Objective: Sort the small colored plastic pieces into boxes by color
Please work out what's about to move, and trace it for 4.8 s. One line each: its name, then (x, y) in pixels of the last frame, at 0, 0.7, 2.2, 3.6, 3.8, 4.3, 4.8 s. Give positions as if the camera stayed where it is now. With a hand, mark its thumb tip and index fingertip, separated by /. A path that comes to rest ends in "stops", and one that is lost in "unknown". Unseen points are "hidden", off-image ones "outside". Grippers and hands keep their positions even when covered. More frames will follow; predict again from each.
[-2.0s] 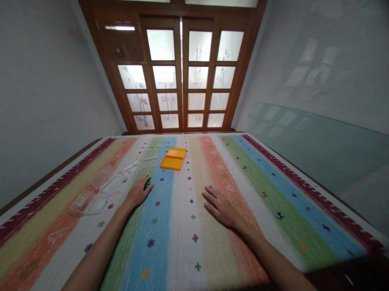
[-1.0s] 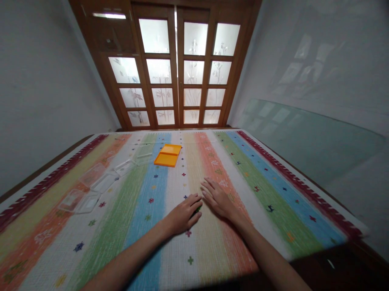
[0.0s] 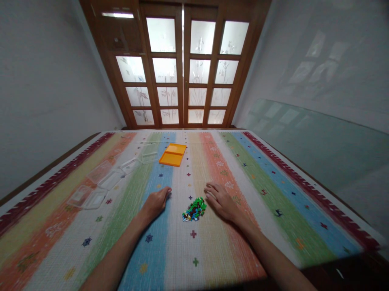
orange hinged plastic box: (173, 155) (172, 155) (191, 172) stops
clear hinged plastic box: (150, 153) (150, 153) (150, 153) (156, 163) (163, 170) (169, 176) (169, 178)
left hand: (169, 193)/(171, 194) (169, 192)/(170, 181) (170, 192)/(171, 183) (157, 175)/(162, 174) (163, 183)/(168, 184) (168, 189)/(174, 189) (160, 177)/(160, 184)
right hand: (208, 195)/(202, 192) (173, 166)/(172, 161) (198, 187)/(198, 191) (198, 187)/(196, 189) stops

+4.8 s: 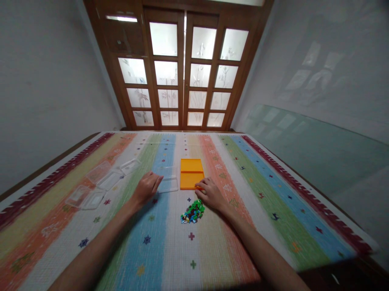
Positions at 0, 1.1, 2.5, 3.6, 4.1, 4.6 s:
clear hinged plastic box: (128, 164) (153, 168) (218, 179) stops
clear hinged plastic box: (105, 176) (105, 176) (106, 174) (142, 183) (143, 186) (143, 186)
left hand: (159, 179)/(159, 185) (155, 180)/(163, 175) (125, 178)/(125, 174) (152, 195)/(155, 185) (113, 191)/(110, 186) (98, 197)/(101, 195)
right hand: (197, 190)/(195, 189) (192, 194)/(187, 186) (219, 190)/(218, 194) (221, 192)/(217, 184) (223, 192)/(219, 184) (217, 199)/(213, 193)

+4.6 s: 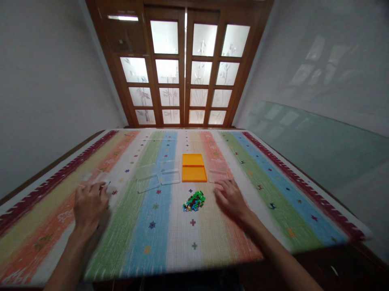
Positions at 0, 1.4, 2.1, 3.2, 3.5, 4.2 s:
clear plastic box with white label: (97, 183) (239, 174) (239, 176) stops
left hand: (107, 187)/(109, 185) (171, 191)/(164, 202) (171, 196)/(165, 206) (179, 191)/(181, 192) (179, 194)/(180, 196) (179, 212)/(181, 212)
right hand: (217, 190)/(213, 185) (236, 185)/(234, 188) (238, 187)/(235, 189) (209, 191)/(206, 192) stops

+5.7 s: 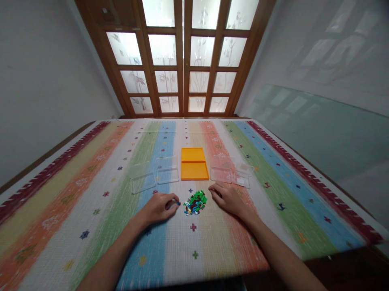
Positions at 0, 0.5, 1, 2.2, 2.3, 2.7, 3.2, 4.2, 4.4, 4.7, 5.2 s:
small light blue plastic piece: hidden (176, 203) (170, 191) (148, 174) (148, 176) (148, 181) stops
small dark blue plastic piece: hidden hidden hidden hidden hidden (183, 205) (169, 180) (170, 175) stops
small green plastic piece: hidden hidden hidden hidden hidden hidden hidden hidden hidden (185, 203) (183, 187)
left hand: (176, 207)/(178, 206) (173, 204)/(176, 204) (169, 191)/(169, 192) (149, 176)/(149, 175) (160, 184)/(162, 181) (182, 209)/(182, 210) (168, 182)/(170, 182) (173, 180)/(176, 180) (181, 202)/(184, 203) (184, 206)/(186, 207) (180, 188)/(183, 188)

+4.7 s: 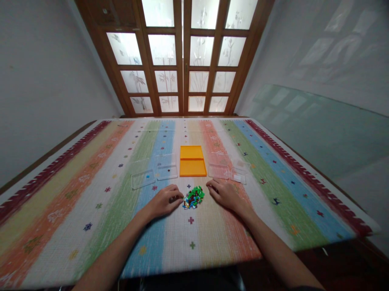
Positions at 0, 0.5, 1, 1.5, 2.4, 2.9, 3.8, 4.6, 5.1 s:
small green plastic piece: (184, 198) (182, 182) (193, 167) stops
left hand: (183, 201)/(184, 202) (179, 184)/(182, 184) (190, 168)/(193, 170) (191, 167)/(195, 169) (181, 195)/(181, 198) (189, 198)/(187, 193) (178, 190)/(178, 187) (179, 190)/(175, 198) (180, 192)/(175, 199)
right hand: (211, 188)/(207, 189) (211, 188)/(207, 189) (210, 188)/(206, 189) (210, 188)/(206, 189) (210, 188)/(207, 189) (196, 195)/(194, 195) (218, 171)/(214, 171) (215, 179)/(211, 180) (207, 200)/(202, 204)

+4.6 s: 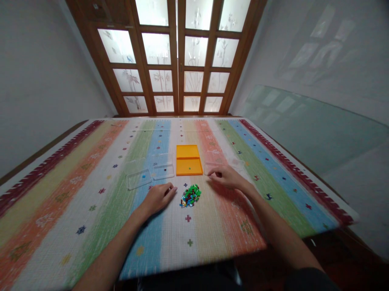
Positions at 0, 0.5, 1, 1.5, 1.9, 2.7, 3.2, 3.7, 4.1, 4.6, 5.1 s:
small light blue plastic piece: hidden hidden hidden hidden hidden (180, 205) (172, 195) (140, 176) stops
left hand: (176, 189)/(172, 197) (177, 190)/(172, 198) (176, 191)/(172, 198) (176, 191)/(172, 198) (176, 191)/(172, 198) (177, 208)/(179, 207) (170, 195)/(172, 196) (138, 177)/(139, 177) (138, 179)/(139, 179) (173, 194)/(175, 192) (179, 202)/(182, 205)
right hand: (211, 177)/(208, 179) (203, 198)/(199, 202) (209, 190)/(207, 192) (232, 173)/(230, 176) (234, 174)/(233, 177) (210, 187)/(203, 188) stops

